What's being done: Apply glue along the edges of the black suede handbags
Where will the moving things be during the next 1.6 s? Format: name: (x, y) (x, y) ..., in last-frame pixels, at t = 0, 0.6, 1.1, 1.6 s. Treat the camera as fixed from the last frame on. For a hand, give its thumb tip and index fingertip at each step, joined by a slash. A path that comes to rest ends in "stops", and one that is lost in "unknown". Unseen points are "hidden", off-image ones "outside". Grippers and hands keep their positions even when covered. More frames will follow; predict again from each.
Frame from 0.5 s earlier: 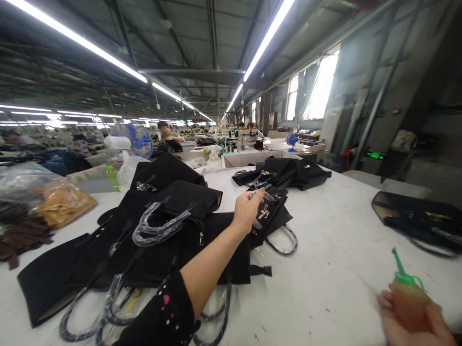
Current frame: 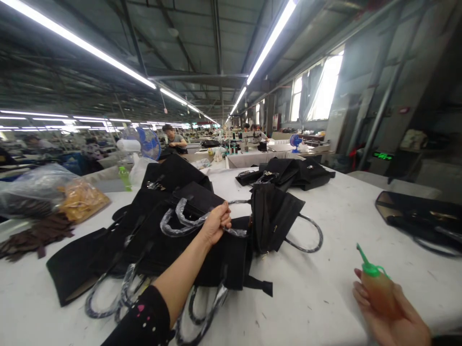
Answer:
glue squeeze bottle with green nozzle: (379, 288) (338, 289) (321, 209) (290, 198)
black suede handbag: (273, 217) (265, 210) (258, 216) (252, 221)
left hand: (228, 203)/(228, 214) (227, 210)/(227, 220) (222, 221)/(223, 233) (221, 226)/(222, 237)
right hand: (389, 281)/(373, 272) (346, 275)/(331, 269) (329, 204)/(323, 203) (293, 190)/(289, 191)

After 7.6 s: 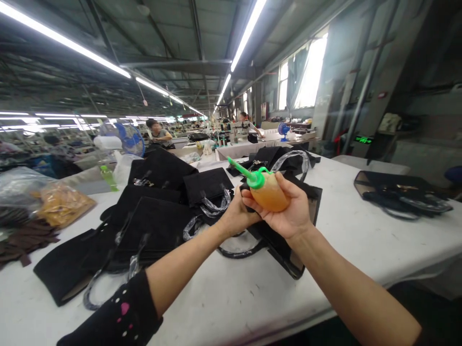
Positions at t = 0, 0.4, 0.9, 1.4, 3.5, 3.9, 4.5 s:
glue squeeze bottle with green nozzle: (269, 191) (307, 208) (320, 271) (306, 251) (336, 270) (320, 252) (321, 250)
black suede handbag: (283, 226) (279, 230) (286, 230) (279, 227) (235, 283) (236, 287) (236, 288)
left hand: (268, 213)/(261, 192) (260, 202)/(267, 195) (263, 204)/(269, 195) (285, 235)/(278, 205) (265, 241)/(267, 241) (266, 242)/(271, 240) (266, 242)/(267, 243)
right hand: (278, 173)/(262, 177) (317, 193)/(301, 194) (324, 254)/(299, 243) (311, 232)/(287, 222) (333, 267)/(335, 258) (315, 251)/(317, 244) (316, 248)/(318, 242)

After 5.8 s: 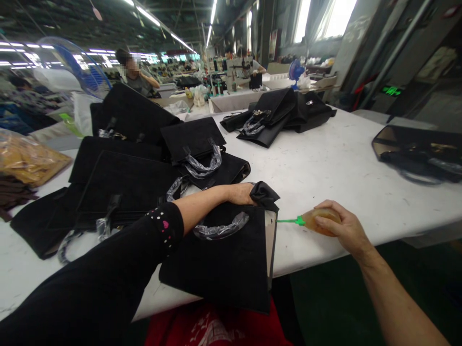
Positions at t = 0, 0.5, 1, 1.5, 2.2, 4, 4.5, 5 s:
glue squeeze bottle with green nozzle: (320, 221) (320, 224) (318, 230) (318, 250) (324, 276) (311, 235) (311, 230) (308, 239)
black suede handbag: (222, 252) (222, 253) (222, 253) (222, 254) (224, 252) (227, 229) hidden hidden
left hand: (257, 207)/(257, 206) (258, 207)/(260, 205) (259, 208)/(262, 205) (259, 207)/(260, 206) (260, 209)/(263, 205) (235, 221)/(239, 212) unknown
right hand: (313, 216)/(315, 210) (314, 223)/(315, 216) (316, 231)/(316, 223) (316, 248)/(314, 237) (320, 272)/(317, 259) (305, 233)/(308, 227) (305, 229)/(309, 223) (305, 237)/(307, 228)

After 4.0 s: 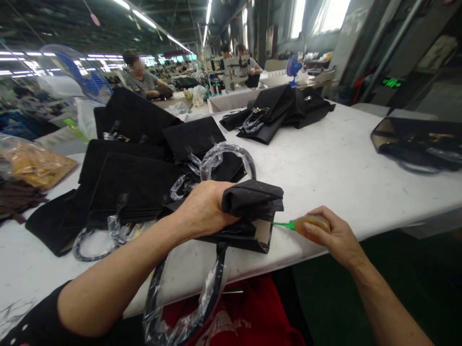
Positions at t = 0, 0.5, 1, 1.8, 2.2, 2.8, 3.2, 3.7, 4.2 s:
glue squeeze bottle with green nozzle: (311, 226) (311, 220) (309, 230) (308, 226) (314, 231) (311, 237) (312, 246) (313, 254) (315, 266)
black suede handbag: (231, 221) hidden hidden (231, 222) (231, 225) (226, 243) (221, 254) (217, 267) (214, 271)
right hand: (305, 224)/(308, 218) (305, 220)/(309, 214) (306, 228)/(307, 219) (304, 225)/(306, 216) (307, 229)/(308, 219) (308, 240)/(309, 229) (308, 245)/(308, 236) (309, 253)/(309, 241) (310, 262)/(309, 252)

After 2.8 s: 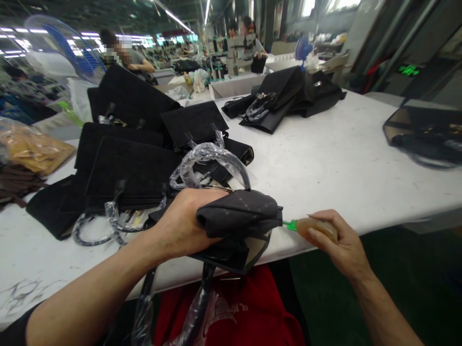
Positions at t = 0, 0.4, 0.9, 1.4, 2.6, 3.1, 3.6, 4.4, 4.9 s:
glue squeeze bottle with green nozzle: (315, 230) (316, 239) (316, 247) (317, 259) (324, 264) (317, 268) (315, 261) (319, 276) (323, 289)
black suede handbag: (227, 234) (222, 245) (217, 258) (214, 261) hidden hidden (213, 260) (215, 264) (217, 271)
left hand: (228, 223)/(232, 219) (220, 237)/(219, 232) (217, 250)/(224, 237) (214, 252)/(227, 236) unknown
right hand: (312, 232)/(313, 222) (312, 238)/(312, 229) (312, 246)/(313, 234) (313, 255)/(312, 244) (316, 260)/(316, 248) (315, 267)/(314, 255) (312, 261)/(312, 251) (318, 280)/(316, 260) (319, 293)/(316, 266)

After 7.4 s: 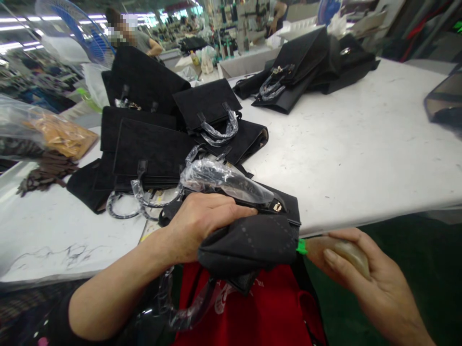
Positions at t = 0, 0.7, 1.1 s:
black suede handbag: (244, 238) (237, 220) (248, 162)
left hand: (242, 226)/(254, 214) (247, 215)/(263, 202) (259, 246)/(238, 238)

